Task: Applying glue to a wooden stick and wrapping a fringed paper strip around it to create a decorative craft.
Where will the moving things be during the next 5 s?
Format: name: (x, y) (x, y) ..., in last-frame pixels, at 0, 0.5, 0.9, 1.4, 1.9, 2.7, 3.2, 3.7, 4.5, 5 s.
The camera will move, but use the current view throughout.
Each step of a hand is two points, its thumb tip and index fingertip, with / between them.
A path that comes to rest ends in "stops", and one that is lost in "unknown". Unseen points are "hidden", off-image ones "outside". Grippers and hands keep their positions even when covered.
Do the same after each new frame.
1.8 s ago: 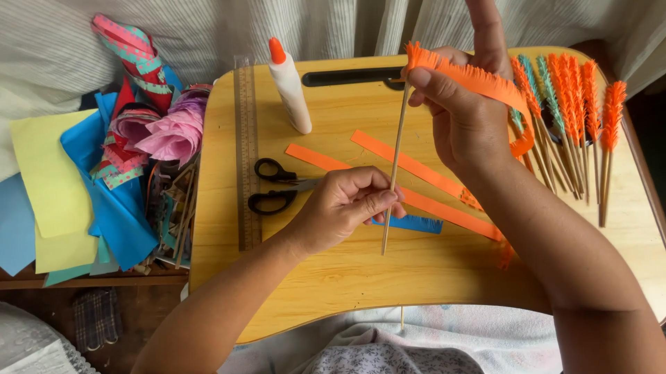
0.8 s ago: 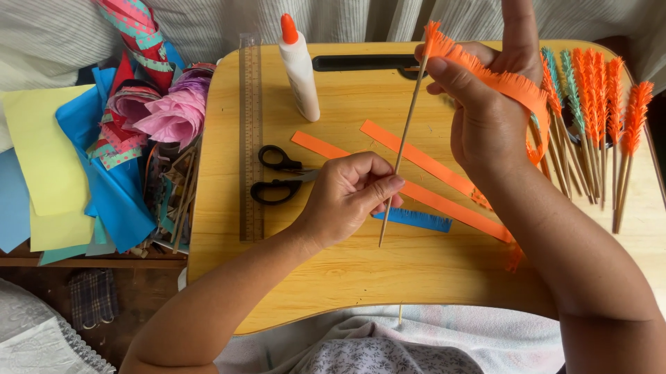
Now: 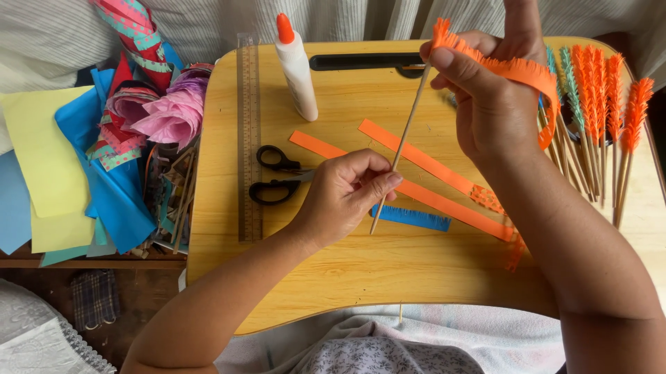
thin wooden stick: (405, 133) (410, 128) (409, 128) (408, 131) (408, 129) (406, 132) (407, 133) (401, 131) (394, 123) (404, 122)
fringed orange paper strip: (515, 70) (516, 62) (511, 77) (508, 80) (507, 79) (505, 85) (507, 85) (510, 84) (497, 85) (505, 81)
left hand: (397, 179)/(395, 184) (400, 185)/(407, 187) (398, 183)/(402, 187) (396, 183)/(399, 187) (397, 184)/(399, 187) (402, 186)/(398, 192) (402, 186)/(411, 186) (394, 176)/(392, 188) (388, 168)/(386, 179) (392, 175)/(392, 178)

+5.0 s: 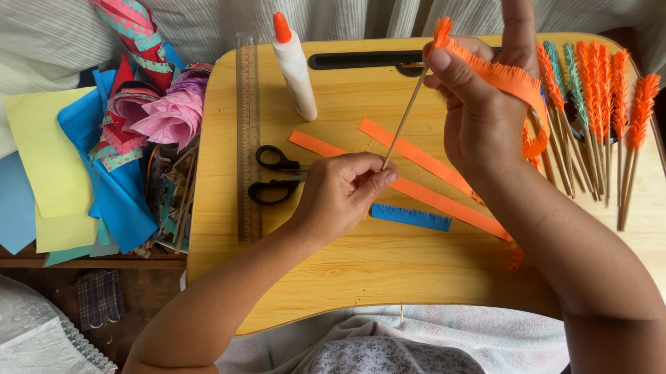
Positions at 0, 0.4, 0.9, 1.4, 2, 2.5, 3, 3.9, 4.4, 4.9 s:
thin wooden stick: (404, 121) (406, 126) (400, 121) (400, 119) (401, 121) (398, 120) (390, 140) (385, 137) (389, 140) (393, 134)
fringed orange paper strip: (506, 78) (503, 74) (496, 80) (499, 75) (501, 74) (500, 76) (493, 74) (488, 94) (487, 88) (492, 87)
left hand: (391, 175)/(391, 177) (396, 179)/(399, 184) (391, 171)/(392, 179) (391, 169)/(391, 181) (393, 172)/(388, 182) (388, 167)/(385, 177) (376, 159)/(401, 169) (377, 160)/(392, 164) (382, 166)/(401, 164) (385, 169)/(396, 166)
right hand: (431, 56)/outside (431, 53)/outside (428, 61)/outside (432, 58)/outside (426, 56)/outside (427, 56)/outside (418, 62)/outside (416, 71)/(475, 2) (421, 67)/(468, 0) (422, 69)/outside

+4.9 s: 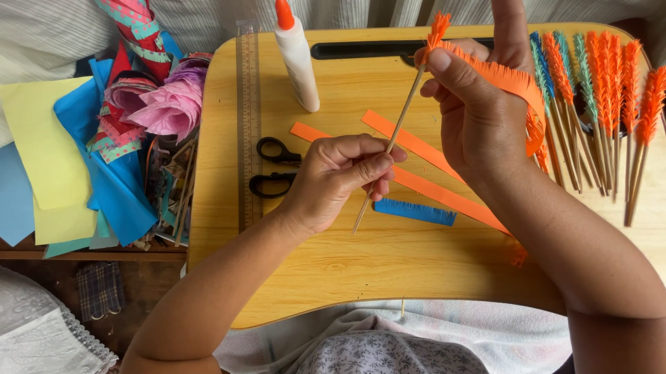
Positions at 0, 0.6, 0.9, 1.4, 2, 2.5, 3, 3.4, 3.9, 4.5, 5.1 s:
thin wooden stick: (399, 127) (397, 128) (392, 131) (390, 132) (389, 132) (392, 130) (383, 129) (368, 120) (392, 148) (401, 157) (396, 150)
fringed orange paper strip: (503, 78) (501, 86) (498, 91) (491, 95) (493, 99) (493, 93) (481, 98) (456, 99) (464, 123) (464, 146) (465, 150)
left hand: (390, 162)/(401, 159) (390, 163)/(398, 159) (391, 159)/(389, 163) (388, 156)/(385, 163) (384, 157)/(390, 155) (388, 160)/(392, 157) (373, 146)/(390, 148) (359, 136)/(372, 140) (380, 160)/(393, 173) (385, 169)/(408, 181) (381, 160)/(402, 168)
right hand: (431, 58)/outside (432, 59)/outside (426, 62)/outside (422, 64)/outside (422, 65)/outside (417, 69)/outside (402, 81)/outside (402, 87)/outside (422, 86)/outside (436, 119)/outside (437, 116)/outside

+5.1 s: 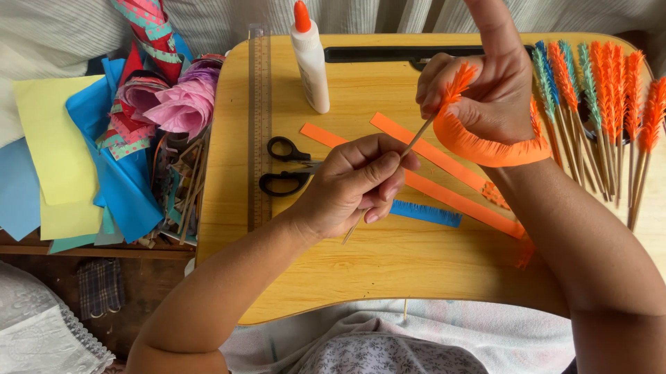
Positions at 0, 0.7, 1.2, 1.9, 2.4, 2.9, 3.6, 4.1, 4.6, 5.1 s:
thin wooden stick: (408, 149) (403, 142) (403, 142) (399, 134) (397, 132) (396, 133) (395, 133) (396, 131) (392, 133) (394, 138)
fringed orange paper strip: (476, 150) (469, 159) (471, 165) (468, 157) (466, 159) (462, 158) (463, 157) (461, 157) (458, 160) (458, 163)
left hand: (393, 158)/(413, 167) (390, 153)/(406, 157) (392, 154)/(404, 153) (387, 149)/(396, 137) (386, 145)/(396, 135) (387, 146)/(396, 135) (387, 149)/(394, 136) (389, 150)/(391, 136) (388, 147)/(390, 135) (390, 149)/(395, 141)
right hand: (450, 116)/outside (428, 114)/outside (427, 121)/outside (424, 110)/outside (421, 106)/outside (418, 103)/outside (415, 104)/outside (416, 105)/outside (410, 105)/outside (408, 111)/outside

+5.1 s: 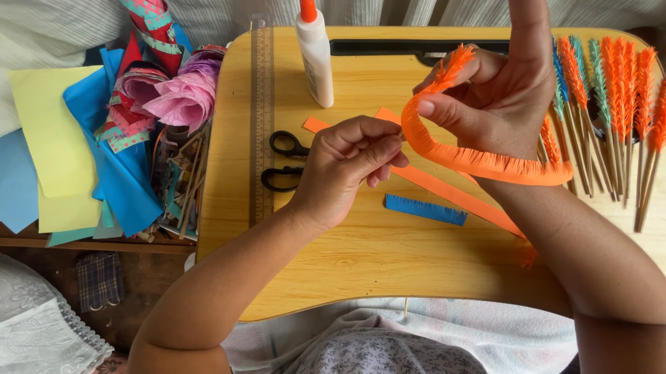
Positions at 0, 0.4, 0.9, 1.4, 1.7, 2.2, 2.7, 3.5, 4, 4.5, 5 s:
thin wooden stick: (401, 134) (403, 127) (397, 127) (394, 123) (398, 125) (372, 159) (412, 148) (431, 125) (428, 125) (427, 125) (425, 120)
fringed orange paper strip: (465, 160) (472, 152) (473, 151) (467, 141) (469, 144) (439, 167) (334, 80) (433, 58) (427, 65) (415, 74) (415, 64)
left hand: (396, 145)/(401, 137) (395, 144)/(399, 130) (391, 143)/(390, 131) (390, 142)/(388, 133) (395, 144)/(392, 135) (376, 157)/(365, 99) (278, 79)/(317, 56) (407, 158)/(423, 168) (408, 158)/(423, 166) (409, 153)/(423, 164) (408, 157)/(420, 153)
right hand: (415, 106)/outside (421, 109)/outside (419, 101)/outside (418, 95)/outside (417, 99)/outside (382, 136)/(428, 16) (463, 95)/outside (460, 82)/outside (447, 86)/outside (444, 86)/outside (439, 77)/outside

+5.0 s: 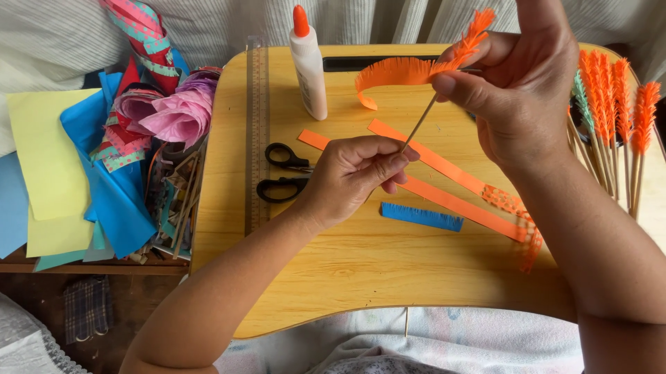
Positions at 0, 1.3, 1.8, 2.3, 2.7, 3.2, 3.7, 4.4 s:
thin wooden stick: (418, 125) (418, 121) (420, 120) (420, 117) (424, 116) (428, 111) (422, 116) (429, 109)
fringed orange paper strip: (406, 71) (413, 49) (415, 54) (414, 56) (417, 47) (424, 54) (421, 59) (419, 57)
left hand: (403, 161)/(415, 158) (398, 154)/(413, 156) (400, 162)/(405, 153) (401, 160)/(402, 156) (398, 153)/(417, 165) (397, 157)/(409, 160) (398, 159)/(408, 156) (391, 151)/(408, 157)
right hand: (430, 82)/outside (452, 59)/outside (441, 70)/outside (439, 73)/outside (456, 58)/outside (453, 68)/outside (447, 75)/outside (459, 58)/outside

